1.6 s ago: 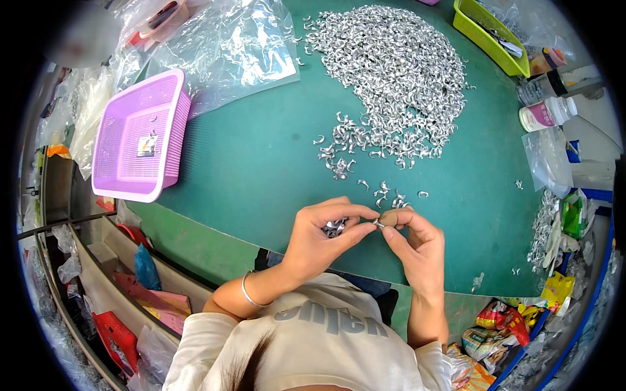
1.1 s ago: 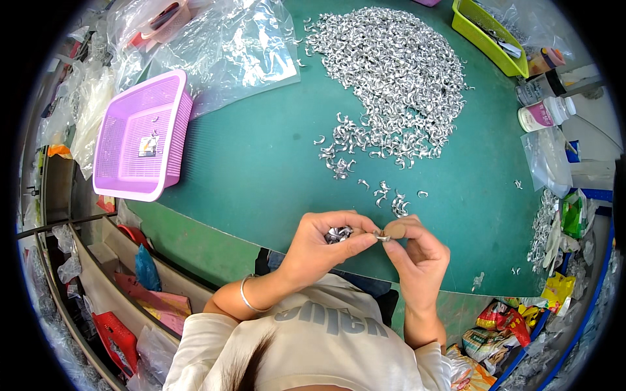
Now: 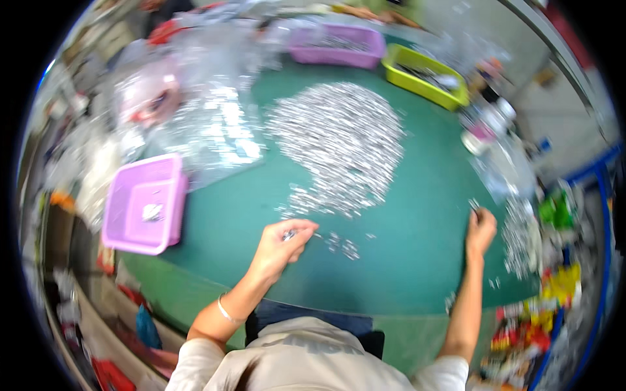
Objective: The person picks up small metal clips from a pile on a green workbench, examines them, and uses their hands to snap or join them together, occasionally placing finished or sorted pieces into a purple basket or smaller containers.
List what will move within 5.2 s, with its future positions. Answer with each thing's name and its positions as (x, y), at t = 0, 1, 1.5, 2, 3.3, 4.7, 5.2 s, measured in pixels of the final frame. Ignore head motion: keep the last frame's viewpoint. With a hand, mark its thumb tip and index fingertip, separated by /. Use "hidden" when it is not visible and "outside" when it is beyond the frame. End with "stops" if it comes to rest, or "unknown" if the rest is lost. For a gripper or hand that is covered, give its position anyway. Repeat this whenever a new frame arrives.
left hand: (308, 230)/(312, 228) (187, 111)/(184, 117) (292, 152)/(294, 141) (456, 281)/(468, 272) unknown
right hand: (474, 212)/(477, 212) (412, 238)/(414, 233) (487, 294)/(498, 290) (493, 285)/(495, 282) unknown

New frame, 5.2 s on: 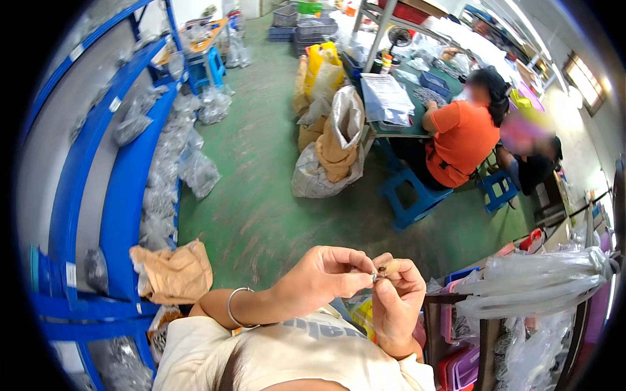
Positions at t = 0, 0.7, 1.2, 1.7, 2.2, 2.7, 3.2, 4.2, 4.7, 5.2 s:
small silver metal clip: (377, 276) (453, 126) (462, 107) (445, 84) (435, 89) (425, 101) (427, 106) (425, 113) stops
left hand: (366, 280)/(369, 280) (447, 132)/(454, 120) (455, 110)/(462, 103) (443, 87)/(444, 86) (431, 88)/(434, 92) (422, 100)/(423, 102) (424, 104)/(425, 106) (424, 112)/(424, 114) stops
right hand: (376, 283)/(381, 270) (446, 132)/(454, 127) (458, 112)/(461, 108) (447, 86)/(446, 86) (438, 91)/(436, 92) (413, 156)/(410, 159) (420, 172)/(418, 173) (427, 172)/(424, 173) stops

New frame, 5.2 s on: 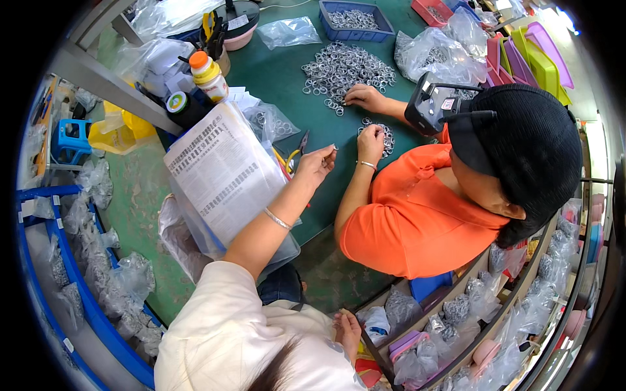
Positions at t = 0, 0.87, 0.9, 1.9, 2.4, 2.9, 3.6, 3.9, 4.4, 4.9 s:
small silver metal clip: (335, 147) (350, 356) (349, 366) outside outside outside outside hidden hidden hidden
left hand: (331, 146)/(332, 147) (344, 352)/(349, 355) (345, 361)/(349, 364) outside outside outside (455, 377)/(460, 375) (455, 378)/(460, 376) (453, 381)/(457, 381) (450, 385)/(450, 387)
right hand: (345, 315)/(342, 310) (353, 366)/(362, 360) (353, 374)/(363, 368) outside outside outside outside outside (447, 387)/(449, 387) outside

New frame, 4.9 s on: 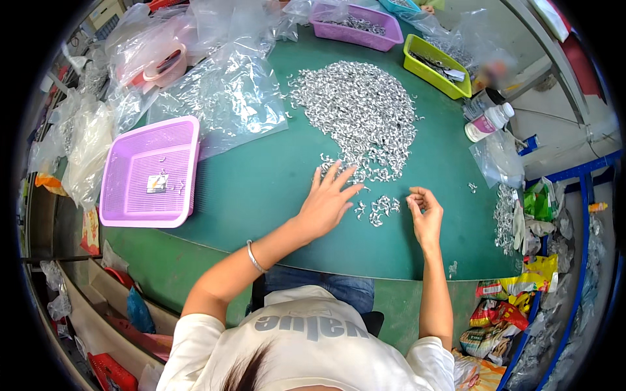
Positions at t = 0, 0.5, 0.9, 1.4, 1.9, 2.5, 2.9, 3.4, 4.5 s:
small silver metal clip: (411, 197) (381, 238) (385, 236) (389, 244) (354, 241) hidden hidden hidden hidden
small silver metal clip: hidden hidden hidden hidden hidden (392, 215) (395, 235) (397, 242) hidden
left hand: (348, 201)/(360, 187) (377, 247)/(389, 229) (381, 240)/(385, 229) (381, 243)/(387, 240) (355, 234)/(362, 235) (373, 233)/(378, 221) (387, 240)/(388, 230) (391, 245)/(394, 238) (377, 234)/(384, 221)
right hand: (408, 199)/(410, 192) (387, 235)/(389, 226) (388, 242)/(399, 226) (390, 249)/(401, 238) (404, 220)/(409, 208) (396, 216)/(398, 208) (400, 232)/(405, 223) (398, 247)/(415, 232) (398, 226)/(404, 218)

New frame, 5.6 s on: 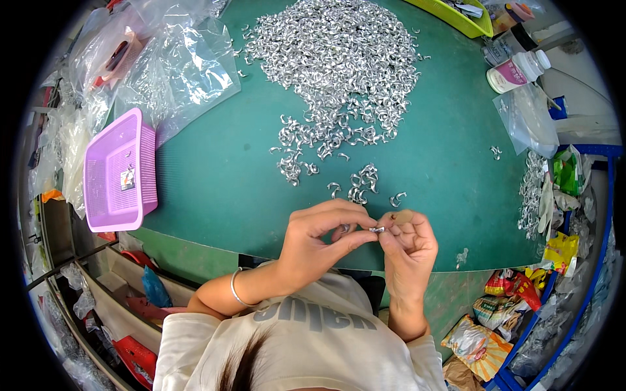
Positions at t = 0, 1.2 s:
right hand: (381, 235)/(395, 215) (395, 208)/(403, 193)

